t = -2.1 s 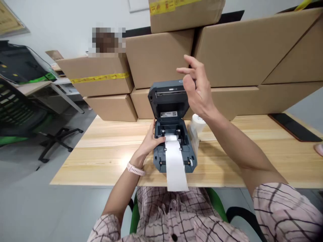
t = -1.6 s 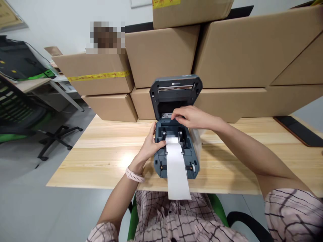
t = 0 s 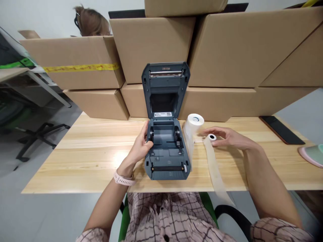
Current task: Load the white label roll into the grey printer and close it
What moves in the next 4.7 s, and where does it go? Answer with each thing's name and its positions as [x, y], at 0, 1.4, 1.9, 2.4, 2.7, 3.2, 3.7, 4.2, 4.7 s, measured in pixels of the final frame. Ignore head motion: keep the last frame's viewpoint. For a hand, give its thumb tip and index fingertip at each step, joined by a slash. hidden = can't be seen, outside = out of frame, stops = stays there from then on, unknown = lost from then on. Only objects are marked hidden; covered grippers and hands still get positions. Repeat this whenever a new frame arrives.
grey label printer: [166, 131] [165, 129] [165, 127] [166, 127] [166, 128] [166, 136] [165, 147] stops
large wide white label roll: [194, 125] [164, 135] stops
left hand: [154, 142]/[148, 119] [154, 143]/[152, 121] [155, 143]/[155, 123] [155, 142]/[154, 123] [156, 138]/[154, 123] [137, 124]/[141, 120] [158, 159]/[144, 134] [157, 174]/[138, 149] [158, 187]/[167, 190]
right hand: [210, 142]/[203, 133] [164, 162]/[155, 153] [168, 198]/[155, 166] [170, 210]/[155, 164] [182, 184]/[164, 153] unknown

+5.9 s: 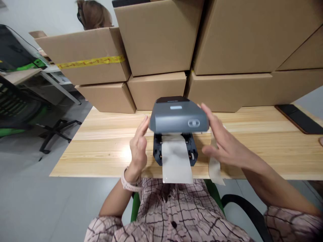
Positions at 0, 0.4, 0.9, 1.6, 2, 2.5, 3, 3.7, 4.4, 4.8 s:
grey label printer: [176, 130] [173, 118] [174, 114] [173, 120] [173, 120] [173, 117] stops
small narrow white label roll: [220, 129] [220, 129] [220, 129] [220, 129] [220, 129] [202, 131] [169, 134] [170, 132] stops
large wide white label roll: [172, 126] [172, 126] [169, 127] [211, 111] [205, 117] stops
left hand: [144, 135]/[149, 119] [163, 130]/[156, 112] [157, 133]/[158, 117] [157, 133]/[158, 116] [157, 133]/[158, 115] [158, 133]/[157, 116] [158, 133]/[158, 116] [164, 130]/[157, 116] [165, 130]/[158, 116] [153, 120]/[158, 116]
right hand: [199, 151]/[199, 104] [186, 66]/[192, 40] [166, 134]/[155, 114] [210, 116]/[206, 90] [221, 120]/[214, 104] [202, 139]/[188, 128] [167, 138]/[160, 129] [171, 165]/[165, 158] [172, 166]/[167, 157] [196, 124]/[195, 104]

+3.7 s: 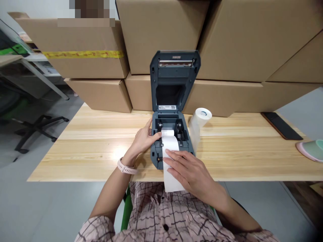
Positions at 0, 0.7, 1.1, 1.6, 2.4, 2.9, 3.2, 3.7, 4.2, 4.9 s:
grey label printer: [171, 118] [171, 117] [172, 118] [175, 132] [173, 141] [171, 144] [174, 146] [174, 126] [171, 118] [170, 124]
small narrow white label roll: [168, 134] [168, 135] [169, 134] [169, 134] [169, 134] [169, 134] [169, 134] [169, 134] [169, 132] [220, 127]
left hand: [162, 132]/[155, 117] [163, 132]/[155, 117] [151, 121]/[156, 117] [136, 116]/[143, 114] [155, 170]/[147, 149] [167, 178]/[169, 177] [146, 172]/[144, 149] [160, 129]/[150, 113] [158, 134]/[154, 114] [156, 136]/[153, 114]
right hand: [169, 168]/[163, 161] [170, 170]/[165, 161] [199, 128]/[199, 108] [213, 117]/[190, 103] [187, 157]/[175, 144] [171, 158]/[168, 144] [193, 163]/[197, 138] [190, 94]/[204, 65] [173, 129]/[166, 132] [216, 135]/[206, 116]

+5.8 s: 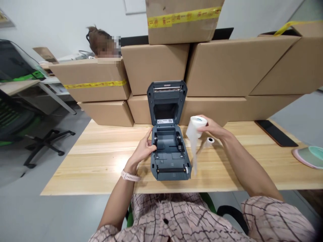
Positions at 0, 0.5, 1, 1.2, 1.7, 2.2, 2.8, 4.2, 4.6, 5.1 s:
grey label printer: [169, 136] [169, 130] [168, 131] [168, 130] [169, 131] [168, 131] [168, 133] [168, 149] stops
large wide white label roll: [196, 127] [167, 140] [167, 141] [167, 141] [168, 141] [168, 141] [168, 142] hidden hidden hidden
left hand: [156, 148]/[152, 128] [155, 148]/[152, 128] [156, 148]/[153, 128] [157, 147]/[153, 128] [158, 146]/[152, 128] [157, 137]/[152, 129] [166, 179]/[172, 174] [159, 178]/[157, 189] [170, 188]/[171, 198] [170, 187]/[159, 201]
right hand: [196, 128]/[193, 118] [164, 150]/[160, 137] [170, 177]/[161, 164] [167, 182]/[160, 166] [165, 183]/[160, 166] [164, 185]/[160, 166] [183, 79]/[178, 73] [180, 167]/[176, 160] [172, 171]/[168, 159] [169, 168]/[170, 164]

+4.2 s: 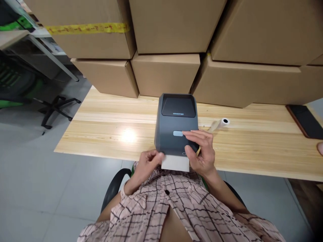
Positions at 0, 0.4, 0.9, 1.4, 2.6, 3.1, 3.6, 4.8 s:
grey label printer: [177, 126] [176, 124] [176, 126] [177, 128] [177, 107] [177, 110] hidden [178, 107]
small narrow white label roll: [224, 123] [224, 123] [224, 123] [224, 123] [224, 123] [224, 123] [224, 123] [174, 121]
large wide white label roll: hidden hidden hidden hidden [172, 117] [192, 113] [208, 107] [207, 107]
left hand: [162, 152]/[158, 161] [172, 163]/[171, 171] [172, 162]/[159, 171] [155, 148]/[155, 130] [161, 122]/[160, 107] [160, 123]/[163, 108] unknown
right hand: [187, 146]/[184, 138] [177, 148]/[176, 136] [174, 145]/[177, 141] [195, 154]/[202, 133] [171, 119]/[162, 95] [195, 126]/[179, 90] [207, 112]/[206, 88] [172, 122]/[168, 119]

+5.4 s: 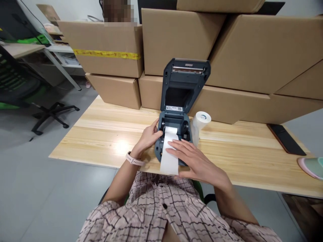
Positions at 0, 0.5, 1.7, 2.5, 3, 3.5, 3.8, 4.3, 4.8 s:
grey label printer: [175, 118] [176, 118] [176, 117] [176, 117] [176, 117] [178, 120] [178, 134] stops
right hand: [174, 175]/[165, 151] [181, 162]/[171, 157] [181, 162]/[172, 157] [181, 162]/[172, 157] [184, 173]/[174, 157] [208, 55]/[197, 53] [205, 135]/[187, 120] [185, 149]/[176, 140] [184, 151]/[177, 143]

